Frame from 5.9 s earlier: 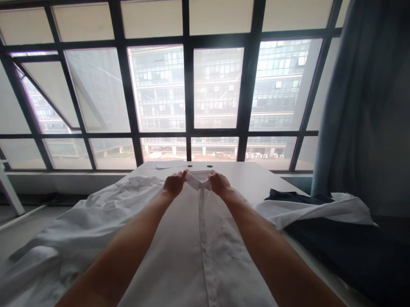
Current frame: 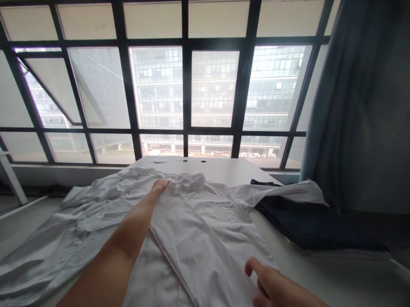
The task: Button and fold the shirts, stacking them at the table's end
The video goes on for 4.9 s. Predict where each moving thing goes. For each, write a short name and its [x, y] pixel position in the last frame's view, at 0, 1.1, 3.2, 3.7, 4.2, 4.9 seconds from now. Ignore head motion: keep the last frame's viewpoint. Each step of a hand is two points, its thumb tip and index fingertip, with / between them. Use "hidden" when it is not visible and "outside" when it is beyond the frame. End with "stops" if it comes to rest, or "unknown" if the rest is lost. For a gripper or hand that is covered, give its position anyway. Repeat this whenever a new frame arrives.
white button-up shirt: [197, 239] [193, 241] [190, 235] [173, 267] [165, 275] [171, 299]
left hand: [170, 181]/[166, 182] [178, 194]/[172, 187] [164, 210]/[162, 202] [148, 202]/[158, 206] [141, 234]/[152, 213] [147, 293]/[138, 288]
right hand: [265, 305]/[247, 285] outside/[214, 262] [271, 171]/[280, 167] [199, 263]/[188, 246] [191, 275]/[183, 263] [203, 247]/[196, 241]

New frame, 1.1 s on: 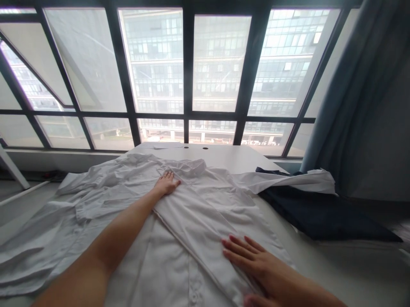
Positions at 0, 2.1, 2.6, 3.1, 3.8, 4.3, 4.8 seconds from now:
white button-up shirt: [197, 229] [193, 223] [178, 256] [170, 266] [178, 291] [178, 280] [180, 273]
left hand: [180, 181]/[174, 174] [166, 198]/[163, 189] [149, 191]/[159, 194] [143, 225]/[154, 202] [151, 289]/[142, 280] [133, 295]/[125, 282] [122, 286]/[132, 258]
right hand: [243, 306]/[222, 254] [282, 158]/[292, 155] [205, 253]/[193, 236] [197, 267]/[189, 254] [210, 237]/[202, 231] [219, 239]/[214, 243] [213, 240]/[206, 233]

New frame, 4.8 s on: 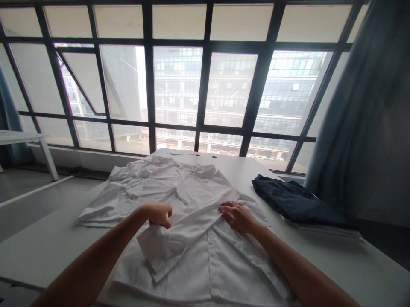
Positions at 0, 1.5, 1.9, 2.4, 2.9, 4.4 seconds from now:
white button-up shirt: [202, 230] [202, 230] [205, 220] [203, 206] [202, 201] [204, 200]
left hand: [169, 230]/[170, 219] [197, 222]/[201, 211] [200, 235]/[204, 216] [203, 219]/[207, 205] [203, 218]/[207, 205] [202, 219]/[209, 213]
right hand: [223, 214]/[218, 211] [202, 213]/[199, 209] [219, 194]/[221, 187] [214, 181]/[217, 177] [217, 174]/[220, 172] [219, 174]/[220, 176]

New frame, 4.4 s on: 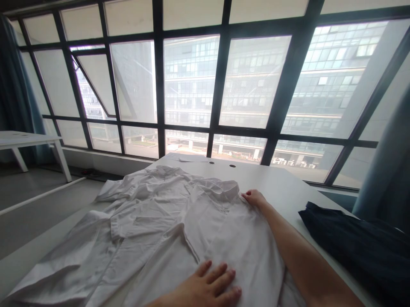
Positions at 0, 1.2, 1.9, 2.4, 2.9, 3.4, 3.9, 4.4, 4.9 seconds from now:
white button-up shirt: [224, 243] [224, 244] [219, 252] [230, 272] outside [274, 303] [246, 301] [240, 303] outside
left hand: outside/[240, 295] [210, 187]/[204, 182] [188, 208]/[185, 200] [161, 245]/[158, 232] [176, 288]/outside outside outside outside outside
right hand: [243, 194]/[245, 197] [244, 194]/[246, 186] [262, 216]/[269, 212] [307, 273]/[316, 269] outside outside/[323, 289] outside/[250, 279] outside outside

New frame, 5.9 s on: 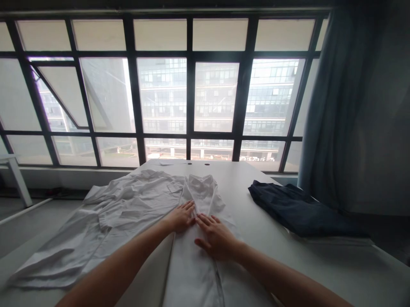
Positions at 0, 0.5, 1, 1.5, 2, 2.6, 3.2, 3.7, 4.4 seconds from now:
white button-up shirt: [202, 235] [204, 218] [206, 217] [205, 215] [203, 211] [204, 209] [204, 214] [203, 214] [207, 234]
left hand: [196, 219]/[197, 207] [192, 190]/[191, 186] [194, 187]/[191, 182] [224, 251]/[225, 230] [218, 245]/[224, 232] [218, 241]/[224, 233] [221, 244]/[222, 227] [217, 240]/[221, 222] [178, 224]/[185, 217]
right hand: [196, 239]/[195, 218] [193, 249]/[191, 224] [197, 241]/[193, 219] [223, 190]/[212, 188] [217, 181]/[216, 185] [216, 178]/[217, 178] [211, 189]/[213, 186] [212, 187]/[214, 182] [236, 220]/[228, 213]

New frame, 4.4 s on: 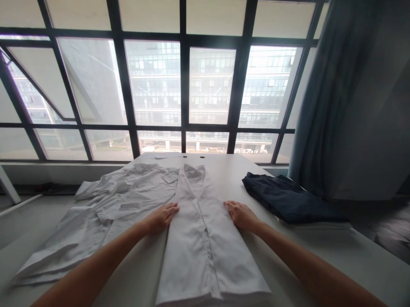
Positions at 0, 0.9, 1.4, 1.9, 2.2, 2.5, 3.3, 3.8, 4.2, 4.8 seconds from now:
white button-up shirt: [202, 226] [216, 243] [201, 223] [201, 225] [205, 226] [206, 229] [200, 223] [209, 227] [209, 232] [212, 232]
left hand: [173, 217]/[181, 210] [177, 219]/[188, 224] [181, 192]/[178, 196] unknown

